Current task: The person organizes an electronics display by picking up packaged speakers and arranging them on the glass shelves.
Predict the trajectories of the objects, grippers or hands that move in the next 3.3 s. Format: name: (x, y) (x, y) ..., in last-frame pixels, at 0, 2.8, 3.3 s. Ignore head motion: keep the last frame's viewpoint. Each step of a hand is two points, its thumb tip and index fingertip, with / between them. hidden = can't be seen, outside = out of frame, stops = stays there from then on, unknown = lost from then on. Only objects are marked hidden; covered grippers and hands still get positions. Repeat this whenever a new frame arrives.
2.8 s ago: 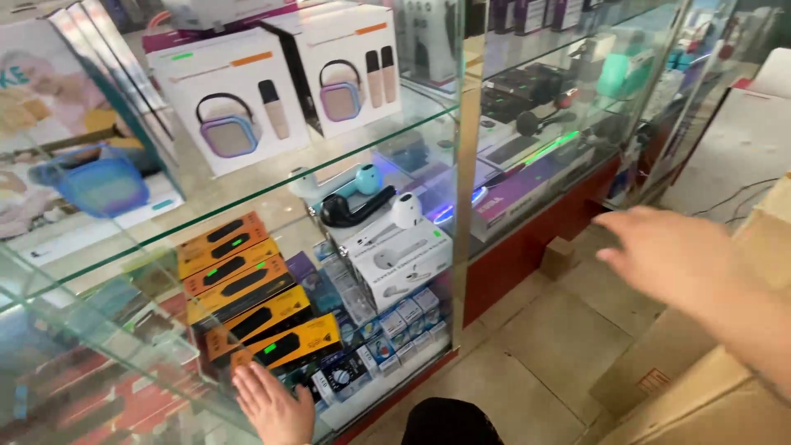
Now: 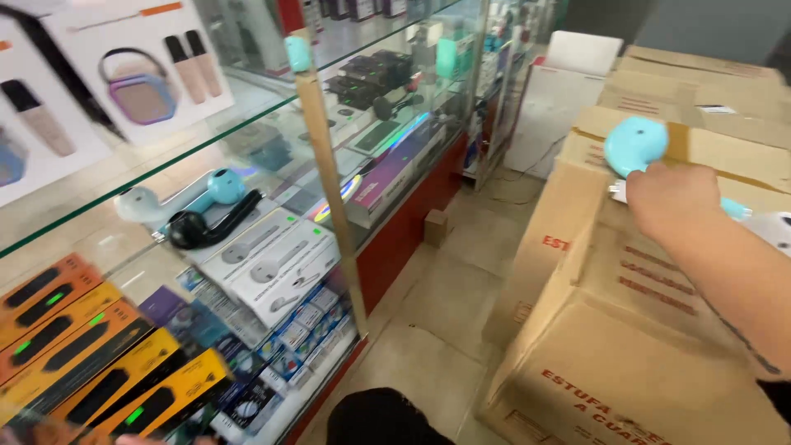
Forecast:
left hand: (231, 407)/(167, 400) outside/(134, 444) outside
right hand: (660, 208)/(650, 200) (543, 303)/(542, 266) (233, 280)/(217, 268)

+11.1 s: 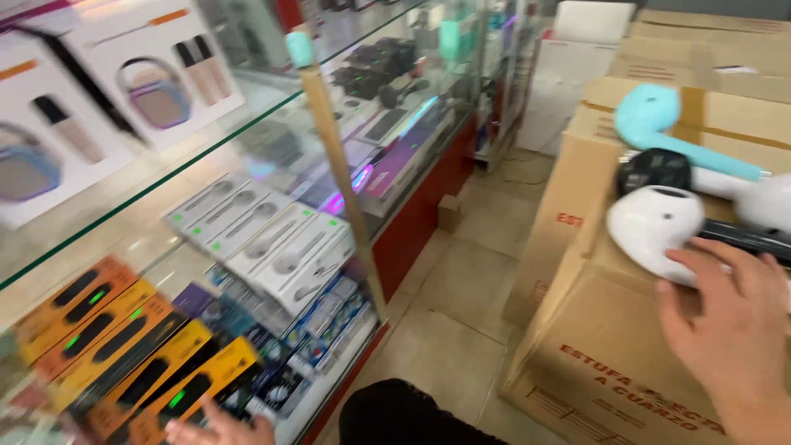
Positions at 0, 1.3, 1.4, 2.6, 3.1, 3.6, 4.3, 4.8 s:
white headphones speaker box: (308, 261) (293, 293) (298, 306) (392, 324) (386, 332) (387, 330) (380, 322) (382, 320)
left hand: (247, 408)/(199, 396) (301, 340)/(249, 342) (290, 349)/(245, 352) (221, 422)/(192, 400) (227, 421)/(198, 402) (228, 426)/(199, 403) (231, 425)/(197, 402) (236, 420)/(193, 400)
right hand: (668, 281)/(673, 254) (318, 274)/(338, 242) (335, 286)/(349, 265) (394, 340)/(387, 313) (382, 346)/(384, 313) (388, 344)/(392, 308) (376, 322)/(385, 303) (243, 302)/(235, 262)

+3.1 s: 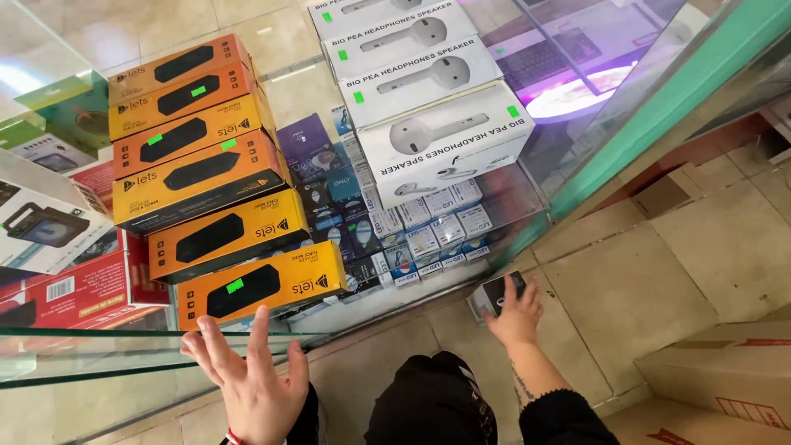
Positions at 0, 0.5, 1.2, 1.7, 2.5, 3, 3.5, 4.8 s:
white headphones speaker box: (497, 297) (498, 292) (502, 292) (506, 292) (514, 292) stops
white headphones speaker box: (445, 142) (445, 142) (445, 142) (446, 140) (433, 190) (499, 316) (480, 344) (471, 304)
left hand: (287, 342)/(264, 311) (288, 343)/(266, 310) (291, 341)/(264, 305) (298, 346)/(258, 310) (301, 349)/(258, 305) (286, 359)/(236, 324) (292, 357)/(245, 321) (290, 357)/(260, 318)
right hand: (483, 308)/(509, 274) (490, 308)/(521, 274) (499, 289)/(524, 274) (366, 205)/(381, 142) (430, 287)/(398, 251) (496, 411)/(594, 384) (463, 364)/(512, 323) (463, 330)/(475, 325)

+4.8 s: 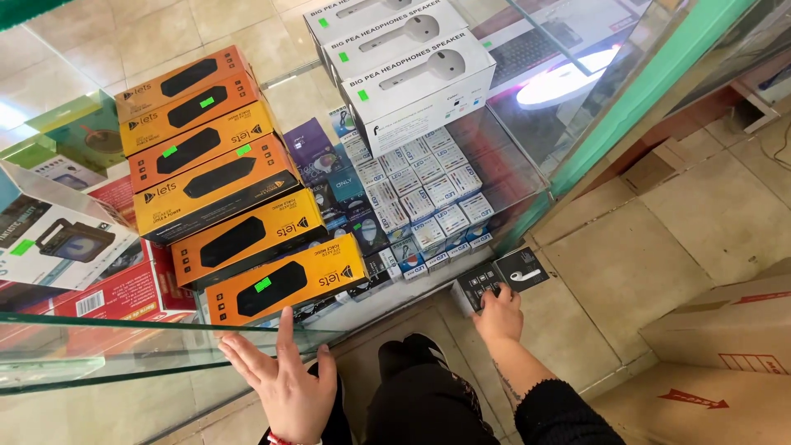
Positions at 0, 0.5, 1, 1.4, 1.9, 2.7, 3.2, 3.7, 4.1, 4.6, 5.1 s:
white headphones speaker box: (421, 89) (421, 89) (418, 84) (434, 138) (455, 152) (537, 341) (548, 318) (540, 302) (554, 303) stops
left hand: (316, 349)/(286, 312) (321, 349)/(286, 312) (322, 345)/(291, 309) (325, 346)/(293, 309) (322, 347)/(294, 308) (318, 350)/(295, 312) (319, 349)/(295, 312) (321, 346)/(297, 310) (324, 346)/(301, 312) (337, 357)/(312, 313) (341, 353)/(319, 312)
right hand: (473, 314)/(484, 308) (434, 302)/(442, 299) (355, 152)/(366, 98) (394, 214)/(400, 167) (388, 210)/(373, 122) (524, 368)/(576, 317) (535, 337)/(586, 323) (525, 319)/(571, 308) (485, 284)/(515, 254) (383, 169)/(372, 81) (373, 116)/(346, 85)

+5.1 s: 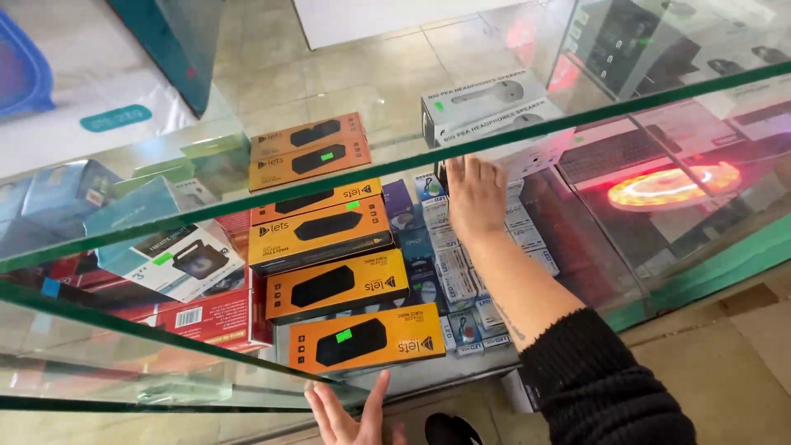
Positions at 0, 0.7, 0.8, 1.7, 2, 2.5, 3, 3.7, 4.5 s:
white headphones speaker box: (507, 146) (496, 204) (523, 269) outside (565, 444) (576, 443) stops
white headphones speaker box: (483, 104) (483, 104) (483, 104) (483, 104) (483, 104) (483, 104) (483, 104) (483, 104) (503, 116)
left hand: (396, 426)/(385, 376) (397, 419)/(384, 366) (394, 417)/(381, 368) (386, 419)/(378, 379) (385, 418)/(378, 376) (386, 416)/(379, 375) (430, 432)/(415, 391) (482, 371)/(500, 359) (462, 169)/(468, 155)
right hand: (472, 194)/(454, 164) (479, 253)/(522, 184) (509, 326)/(604, 244) outside/(585, 442) outside/(567, 418) outside/(579, 411) outside/(590, 417) outside/(593, 415) (501, 363)/(517, 318)

